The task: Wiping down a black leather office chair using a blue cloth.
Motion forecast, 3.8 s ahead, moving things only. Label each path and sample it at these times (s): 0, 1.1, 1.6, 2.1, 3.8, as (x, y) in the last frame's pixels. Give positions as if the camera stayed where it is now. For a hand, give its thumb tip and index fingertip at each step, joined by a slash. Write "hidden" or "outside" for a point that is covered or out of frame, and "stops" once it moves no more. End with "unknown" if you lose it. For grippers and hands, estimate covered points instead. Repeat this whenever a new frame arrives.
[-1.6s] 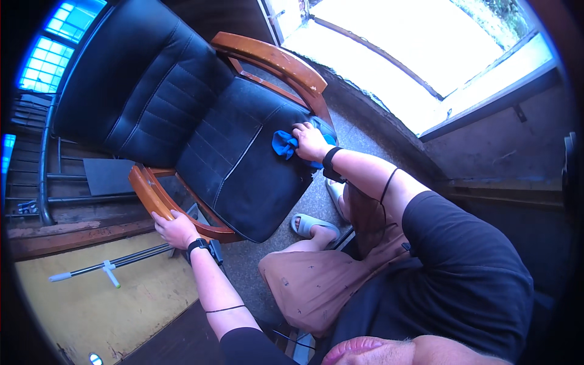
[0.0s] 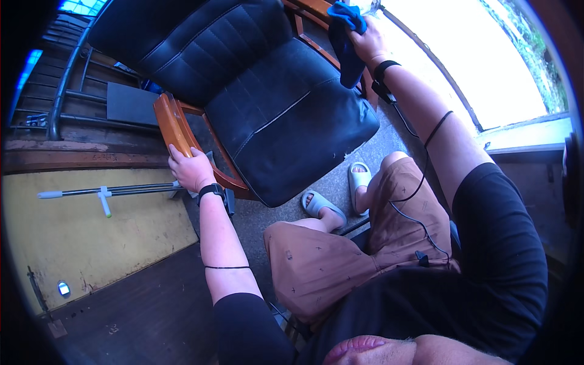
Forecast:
blue cloth: (345, 32) (344, 34) (343, 33) (344, 32) (328, 140)
right hand: (346, 26)/(355, 20) (346, 26)/(354, 19) (346, 26)/(355, 19) (346, 26)/(355, 19) (336, 154)/(331, 153)

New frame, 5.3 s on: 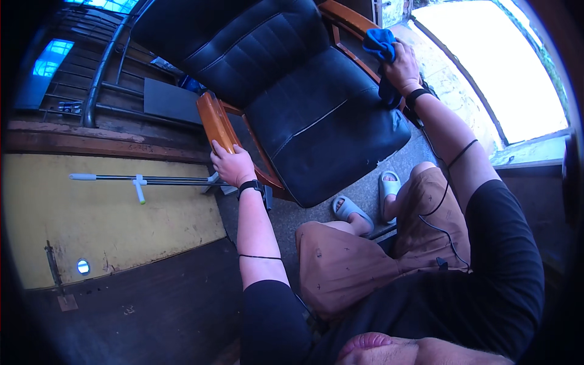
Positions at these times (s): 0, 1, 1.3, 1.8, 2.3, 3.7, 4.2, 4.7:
blue cloth: (381, 48) (378, 47) (378, 47) (378, 47) (373, 44) (289, 168) stops
black leather office chair: (287, 89) (288, 86) (288, 85) (291, 84) (291, 87) (292, 71) (287, 75) (291, 71)
left hand: (232, 147)/(212, 143) (232, 148)/(211, 144) (231, 147)/(212, 143) (231, 147)/(211, 143) (233, 149)/(210, 145) (254, 138)/(262, 125) stops
right hand: (384, 57)/(390, 42) (384, 60)/(390, 44) (384, 60)/(390, 44) (384, 60)/(389, 44) (379, 53)/(384, 36) (293, 180)/(291, 161) stops

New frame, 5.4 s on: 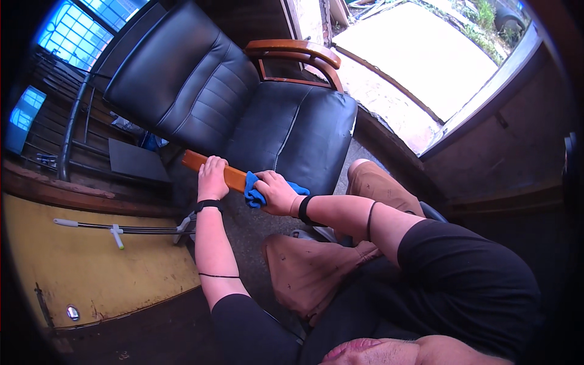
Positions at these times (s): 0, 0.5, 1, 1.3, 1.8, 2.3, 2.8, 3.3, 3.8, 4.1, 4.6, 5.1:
blue cloth: (254, 191) (276, 188) (326, 146) (332, 148) (325, 151) (335, 152) (324, 179) (313, 223) (275, 260) (309, 250) (288, 234) (286, 240)
black leather office chair: (245, 114) (237, 124) (224, 148) (226, 154) (226, 154) (228, 164) (235, 171) stops
left hand: (221, 178)/(225, 165) (239, 188)/(239, 174) (302, 179)/(284, 168) (312, 185)/(292, 173) (270, 214)/(253, 197) (267, 218)/(261, 208) (307, 227)/(278, 219) (284, 241)/(282, 239) (258, 247)/(249, 241) (292, 239)/(291, 233) (283, 244)/(271, 235) (259, 221)/(254, 222)
right hand: (260, 200)/(253, 184) (286, 195)/(276, 180) (338, 158)/(323, 141) (346, 159)/(331, 144) (338, 161)/(327, 145) (346, 161)/(336, 147) (328, 180)/(324, 169) (337, 248)/(323, 239) (313, 279)/(302, 261) (312, 250)/(305, 226) (300, 260)/(285, 242) (280, 192)/(282, 190)

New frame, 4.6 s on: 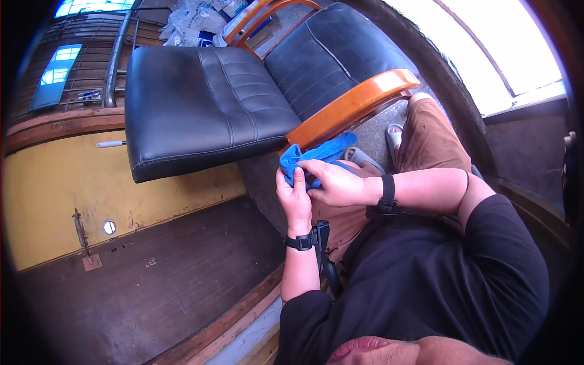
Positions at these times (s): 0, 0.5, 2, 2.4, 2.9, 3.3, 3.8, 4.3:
left hand: (297, 166)/(291, 154) (286, 138)/(282, 138) (288, 137)/(280, 136) (289, 140)/(281, 137) (296, 137)/(288, 134) (297, 136)/(289, 135) (299, 137)/(292, 135) (292, 135)/(286, 132)
right hand: (311, 187)/(301, 165) (311, 112)/(315, 110) (313, 112)/(325, 112) stops

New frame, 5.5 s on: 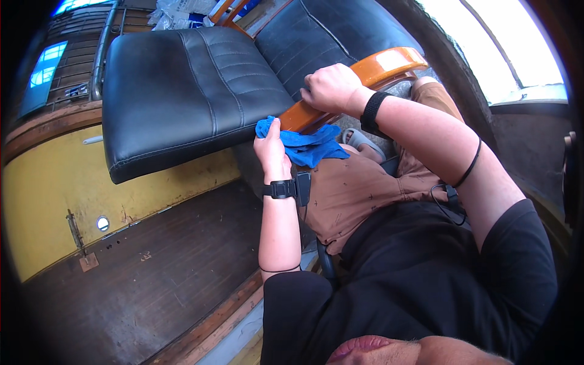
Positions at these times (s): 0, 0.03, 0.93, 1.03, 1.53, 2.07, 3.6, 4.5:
left hand: (276, 121)/(274, 119) (277, 121)/(275, 119) (282, 127)/(278, 124) (279, 126)/(276, 123) (281, 127)/(277, 124) (281, 131)/(279, 126) (282, 138)/(277, 136) (289, 135)/(283, 136)

